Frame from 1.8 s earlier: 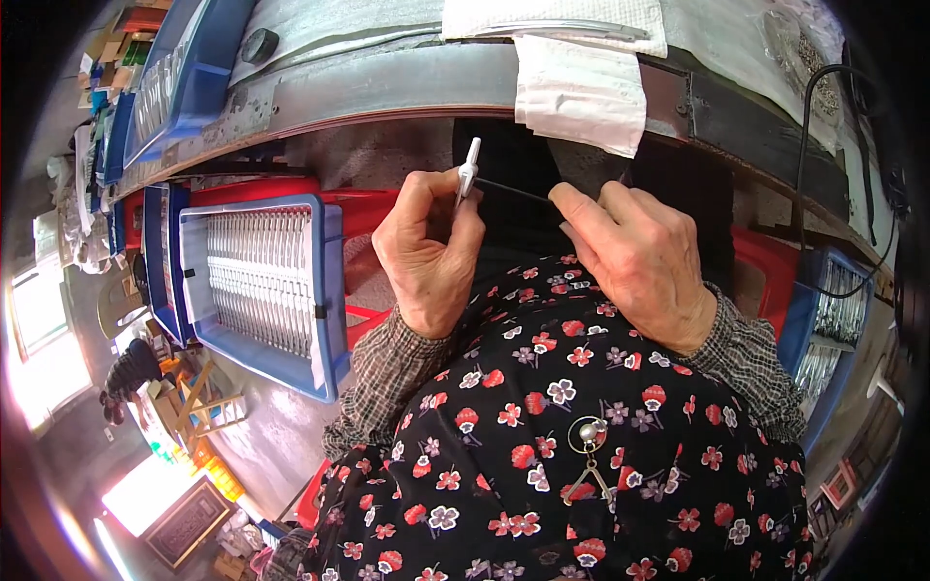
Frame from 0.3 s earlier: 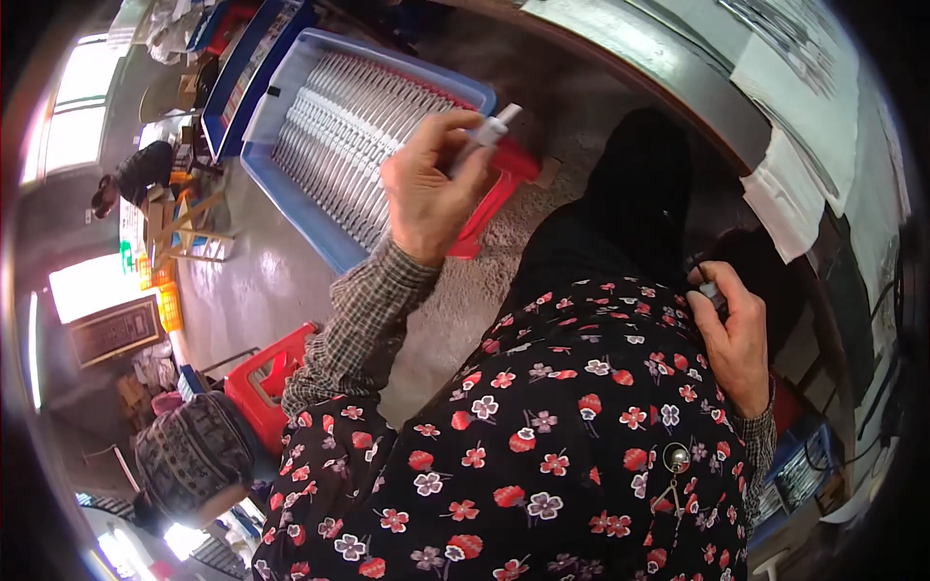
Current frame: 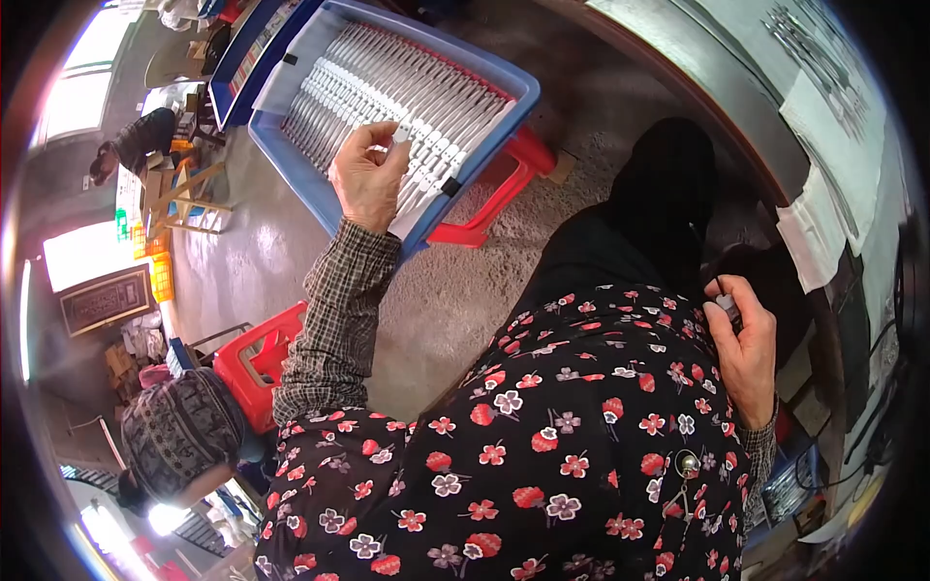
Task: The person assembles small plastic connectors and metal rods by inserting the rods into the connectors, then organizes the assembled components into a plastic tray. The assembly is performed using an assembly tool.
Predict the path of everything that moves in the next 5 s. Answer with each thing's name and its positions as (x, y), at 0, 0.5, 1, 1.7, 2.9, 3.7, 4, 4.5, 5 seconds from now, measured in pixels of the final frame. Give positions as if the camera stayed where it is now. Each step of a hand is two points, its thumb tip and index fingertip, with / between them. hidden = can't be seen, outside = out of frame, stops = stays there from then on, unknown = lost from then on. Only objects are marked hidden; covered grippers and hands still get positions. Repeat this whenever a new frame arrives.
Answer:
metal compass with white plastic head: (395, 142) (408, 178) (411, 182) (421, 204) (432, 213) hidden hidden hidden hidden
metal compass with white plastic head: hidden hidden hidden hidden hidden hidden hidden (828, 173) (797, 117)
screwdriver with gray handle and black shaft: (722, 299) (706, 289) (704, 288) (709, 298) (718, 297) (702, 417) (644, 504) (553, 454) (554, 422)
left hand: (406, 146)/(397, 130) (414, 180)/(407, 166) (410, 186)/(409, 172) (416, 191)/(419, 178) (426, 177)/(428, 165) (728, 197)/(742, 180) (873, 332)/(887, 336) (821, 260)/(856, 262) (787, 199)/(816, 187)
right hand: (712, 304)/(715, 289) (697, 300)/(700, 285) (696, 295)/(698, 280) (698, 304)/(701, 292) (709, 304)/(712, 291) (688, 434)/(706, 414) (630, 511)/(653, 500) (539, 461)/(559, 452) (539, 433)/(560, 422)

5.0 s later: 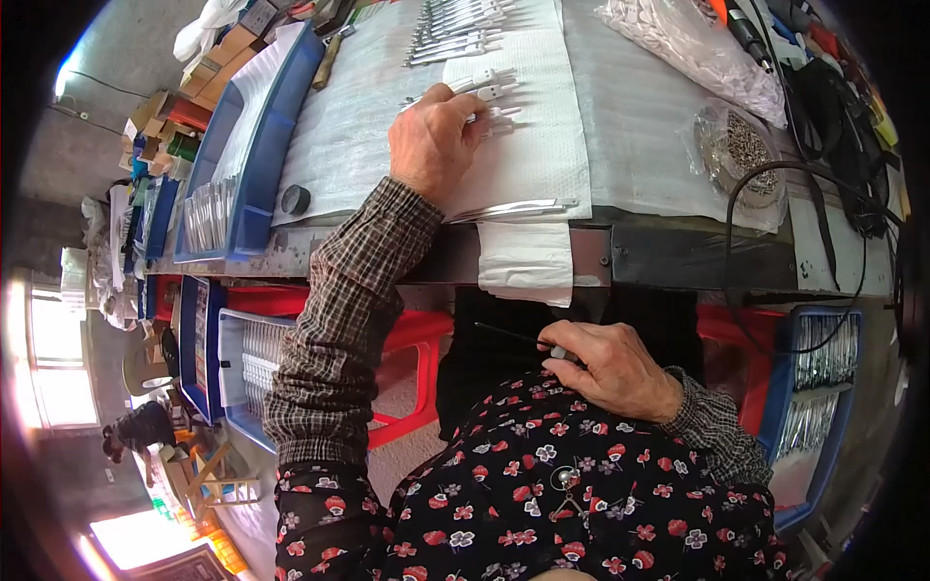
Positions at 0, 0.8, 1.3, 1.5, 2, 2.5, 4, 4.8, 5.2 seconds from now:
metal compass with white plastic head: (477, 102) (453, 159) (439, 240) (439, 250) (439, 253) (440, 254) (441, 255) stops
screwdriver with gray handle and black shaft: (548, 347) (554, 258) (509, 254) (504, 261) (501, 265) stops
left hand: (481, 124)/(480, 106) (458, 157)/(456, 148) (437, 236)/(439, 225) (438, 246)/(437, 239) (439, 252)/(436, 247) (441, 256)/(437, 249) (443, 259)/(438, 252) (437, 266)/(432, 257) (440, 269)/(434, 263)
right hand: (551, 367)/(550, 342) (555, 282)/(546, 246) (526, 267)/(500, 235) (524, 274)/(495, 240) (511, 278)/(492, 245) (520, 282)/(492, 248) (517, 284)/(494, 253) stops

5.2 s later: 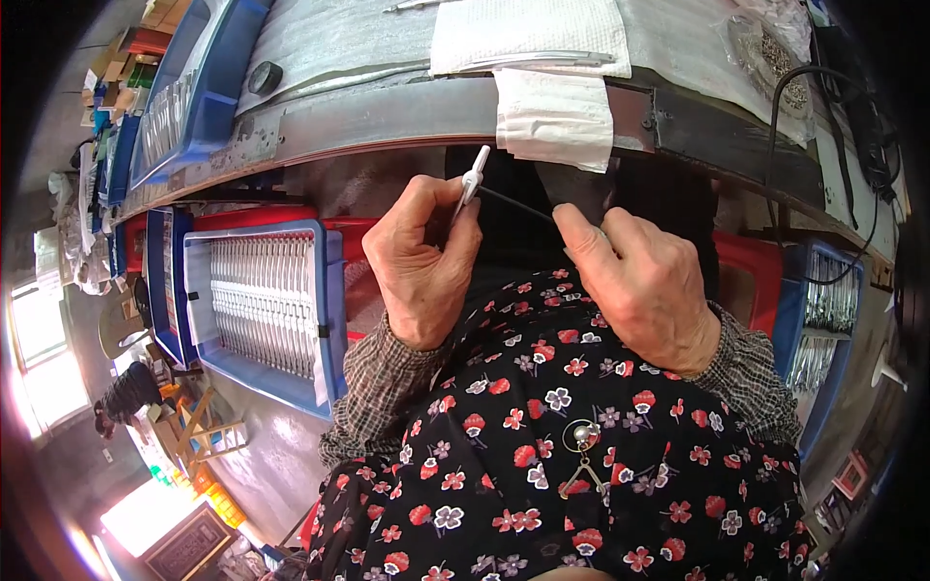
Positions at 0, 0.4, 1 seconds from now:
left hand: (472, 206)/(463, 199) (465, 214)/(460, 207) (461, 222)/(457, 213)
right hand: (588, 254)/(569, 211) (566, 257)/(567, 247) (566, 261)/(567, 238)

